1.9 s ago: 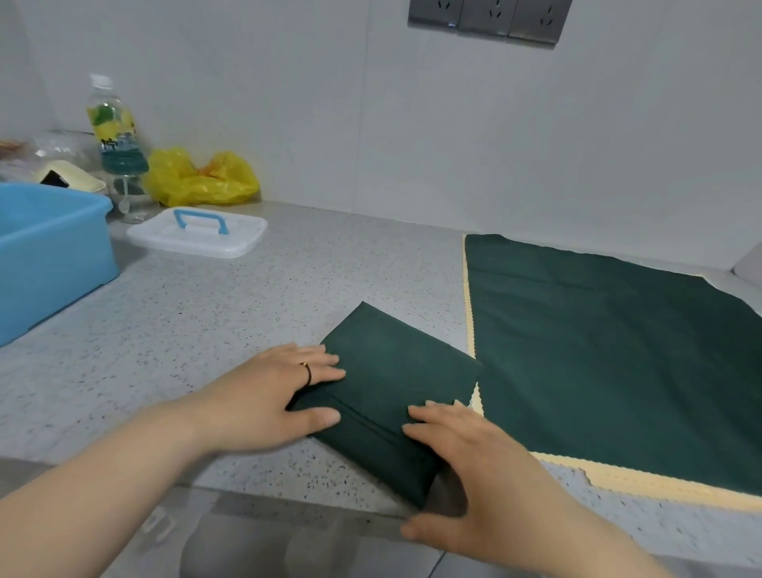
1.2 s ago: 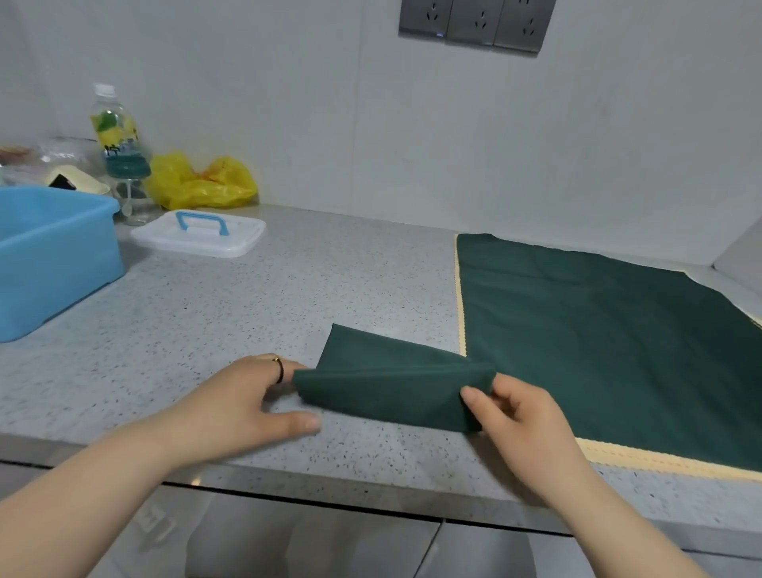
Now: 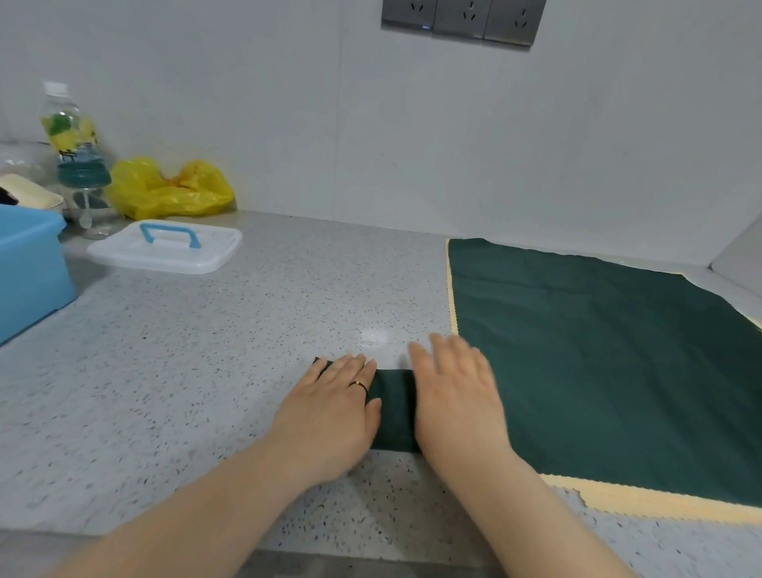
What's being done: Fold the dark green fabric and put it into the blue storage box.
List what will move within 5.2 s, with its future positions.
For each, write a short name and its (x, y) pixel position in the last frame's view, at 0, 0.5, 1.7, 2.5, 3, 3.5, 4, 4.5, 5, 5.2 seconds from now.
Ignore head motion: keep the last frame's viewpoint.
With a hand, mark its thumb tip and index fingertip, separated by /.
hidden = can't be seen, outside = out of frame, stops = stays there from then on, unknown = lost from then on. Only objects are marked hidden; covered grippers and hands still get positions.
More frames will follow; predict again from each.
dark green fabric: (395, 409) (391, 409) (15, 241) outside outside outside outside hidden hidden hidden
dark green fabric: (601, 358) (601, 358) (601, 358) (601, 358) (601, 358) (601, 358) (601, 358) (601, 358) (652, 368) (655, 367)
left hand: (379, 381)/(374, 333) (375, 380)/(362, 333) (7, 225)/(24, 227) outside unknown
right hand: (413, 382)/(408, 323) (407, 383)/(407, 345) (136, 200)/(119, 202) outside outside outside (161, 232)/(158, 220) (506, 450)/(501, 406) (507, 414)/(495, 420) (510, 415)/(501, 413)

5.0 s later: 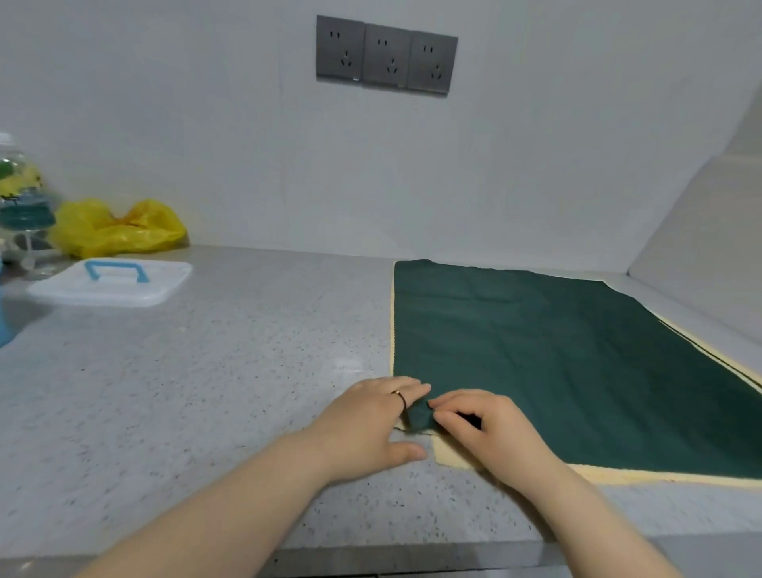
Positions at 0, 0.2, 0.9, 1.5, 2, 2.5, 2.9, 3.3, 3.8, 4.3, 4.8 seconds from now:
dark green fabric: (554, 358) (557, 356) (423, 347) (374, 379) (370, 349) (362, 345) (360, 342) (353, 335) (363, 339) (336, 377) (345, 375)
left hand: (432, 435)/(434, 366) (433, 396)/(443, 399) (233, 382)/(230, 410) (167, 378)/(112, 418) (208, 329)/(181, 345) (214, 328)/(195, 344) (214, 320)/(195, 342) (295, 397)/(294, 381) (295, 426)/(280, 436) (265, 451)/(280, 383) (271, 417)/(279, 372)
right hand: (430, 409)/(422, 416) (432, 410)/(425, 409) (500, 414)/(479, 402) (530, 380)/(528, 387) (526, 324)/(521, 332) (509, 327)/(507, 328) (504, 319)/(510, 321) (447, 335)/(444, 323) (368, 394)/(368, 404) (371, 359)/(365, 360) (394, 350)/(396, 355)

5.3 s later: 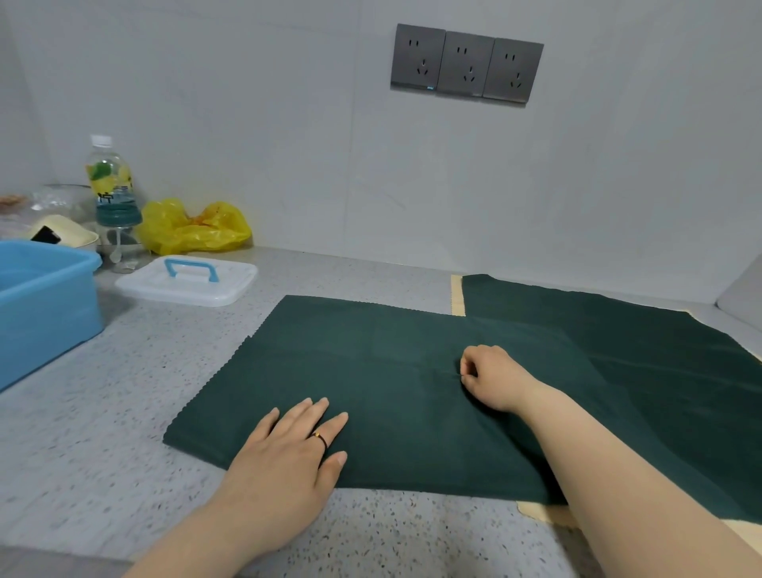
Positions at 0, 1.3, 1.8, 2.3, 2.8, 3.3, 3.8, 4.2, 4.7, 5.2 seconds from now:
dark green fabric: (411, 399) (432, 400) (390, 392) (377, 396) (424, 387) (428, 404) (434, 429) (434, 432) (430, 434) (420, 430)
left hand: (344, 433)/(348, 386) (284, 387)/(266, 361) (411, 389)/(410, 356) (410, 389)/(411, 354) (367, 333)/(359, 271) (288, 282)/(296, 281) (219, 396)/(259, 371) (213, 444)/(248, 423) (382, 371)/(381, 329) (387, 390)/(387, 355)
right hand: (465, 370)/(463, 377) (594, 422)/(602, 400) (508, 345)/(505, 335) (499, 323)/(492, 315) (520, 311)/(527, 308) (595, 336)/(585, 338) (681, 464)/(642, 441) (679, 531)/(640, 506) (662, 519)/(641, 515) (491, 394)/(483, 394)

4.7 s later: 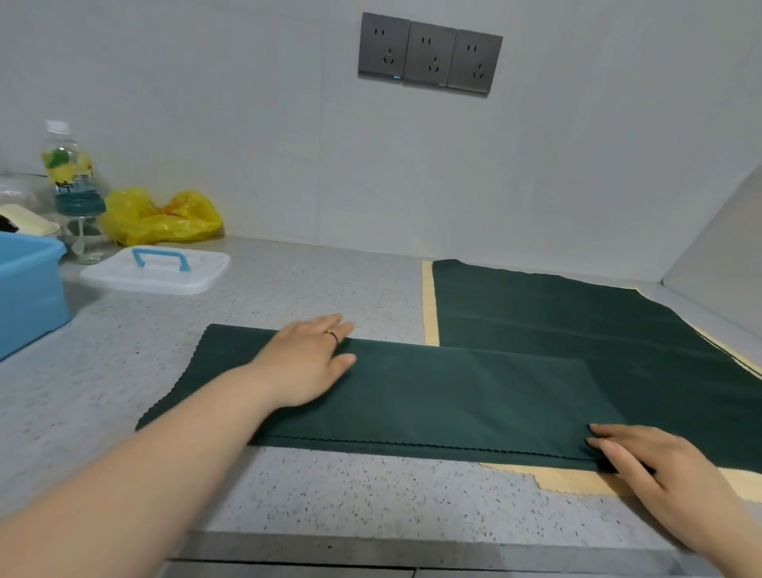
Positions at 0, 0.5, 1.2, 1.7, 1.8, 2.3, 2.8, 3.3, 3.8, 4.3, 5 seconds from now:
dark green fabric: (399, 399) (391, 401) (385, 401) (405, 403) (401, 404) (402, 416) (401, 413) (398, 415) (397, 401) (473, 420) (476, 418)
left hand: (354, 346)/(353, 308) (360, 365)/(361, 334) (324, 355)/(323, 324) (270, 348)/(266, 317) (271, 348)/(267, 318) (262, 363)/(256, 328) (243, 344)/(232, 350) (197, 361)/(192, 375) (286, 263)/(277, 270) (444, 348)/(436, 351) (451, 403)/(432, 339)
right hand: (601, 461)/(584, 460) (454, 362)/(449, 364) (450, 362)/(482, 344) (547, 369)/(585, 353) (525, 350)/(556, 322) (312, 382)/(322, 344) (305, 404)/(318, 345) (301, 403)/(317, 347) (402, 344)/(402, 324) (480, 379)/(484, 354) (482, 379)/(484, 354)

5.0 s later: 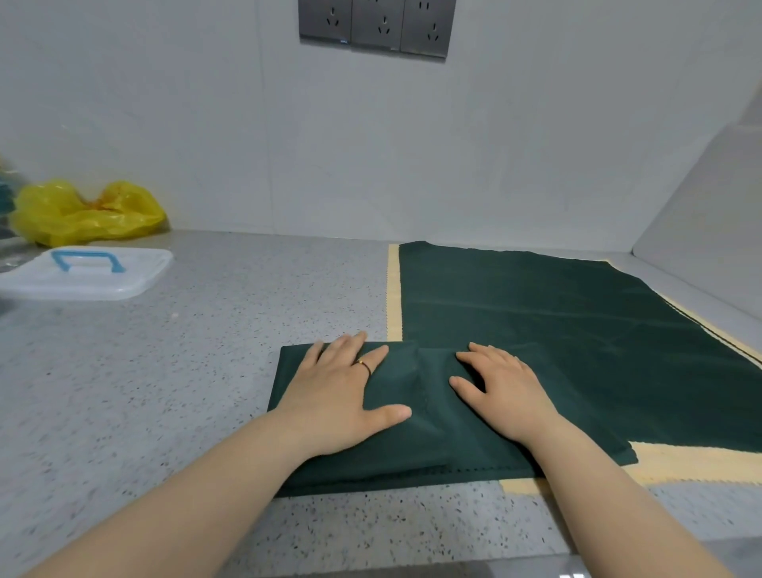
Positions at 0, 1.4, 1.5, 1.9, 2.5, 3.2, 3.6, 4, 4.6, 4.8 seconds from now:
dark green fabric: (441, 415) (455, 401) (451, 403) (354, 407) (344, 405) (361, 414) (342, 416) (336, 415) (332, 409) (314, 413)
left hand: (410, 403)/(390, 332) (426, 478)/(431, 377) (425, 480)/(432, 375) (329, 399)/(331, 359) (264, 402)/(261, 335) (363, 363)/(354, 329) (309, 382)/(293, 339) (308, 379)/(297, 338) (332, 431)/(328, 374) (303, 450)/(294, 382)
right hand: (447, 371)/(450, 343) (500, 286)/(497, 289) (474, 278)/(461, 275) (342, 259)/(334, 262) (359, 311)/(348, 300) (379, 351)/(371, 330) (377, 352)/(369, 330) (386, 384)/(364, 356) (376, 379)/(361, 352) (377, 413)/(359, 385)

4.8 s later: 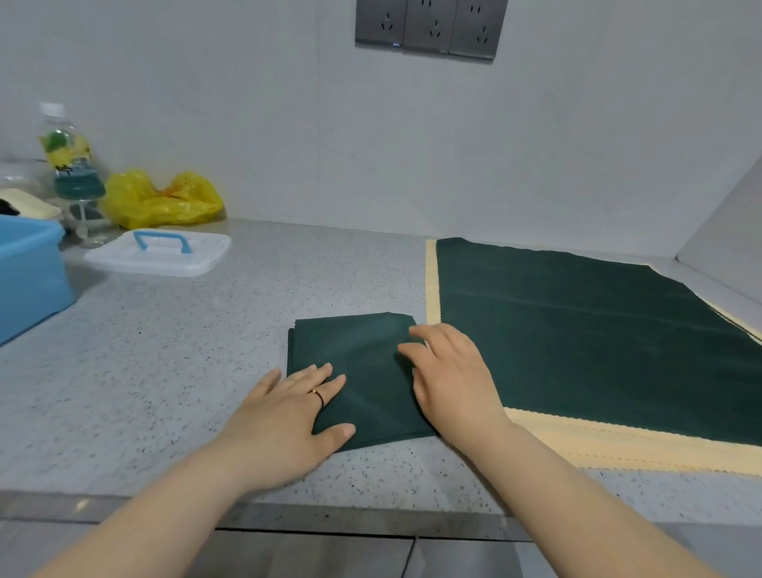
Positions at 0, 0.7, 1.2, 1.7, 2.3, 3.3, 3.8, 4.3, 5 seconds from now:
dark green fabric: (363, 381) (351, 401) (353, 420) (372, 418) (383, 418) (384, 407) (397, 409) (380, 403) (371, 401)
left hand: (354, 411)/(346, 354) (346, 398)/(297, 430) (279, 576)/(325, 393) (282, 433)/(314, 382) (295, 437)/(300, 395) (339, 368)/(331, 306) (375, 380)/(369, 335) (371, 379)/(365, 335) (328, 352)/(316, 327)
right hand: (419, 387)/(404, 360) (357, 534)/(368, 396) (417, 452)/(396, 418) (449, 440)/(449, 472) (452, 448)/(476, 469) (445, 377)/(466, 406) (444, 371)/(463, 393) (374, 380)/(363, 344) (398, 388)/(412, 346)

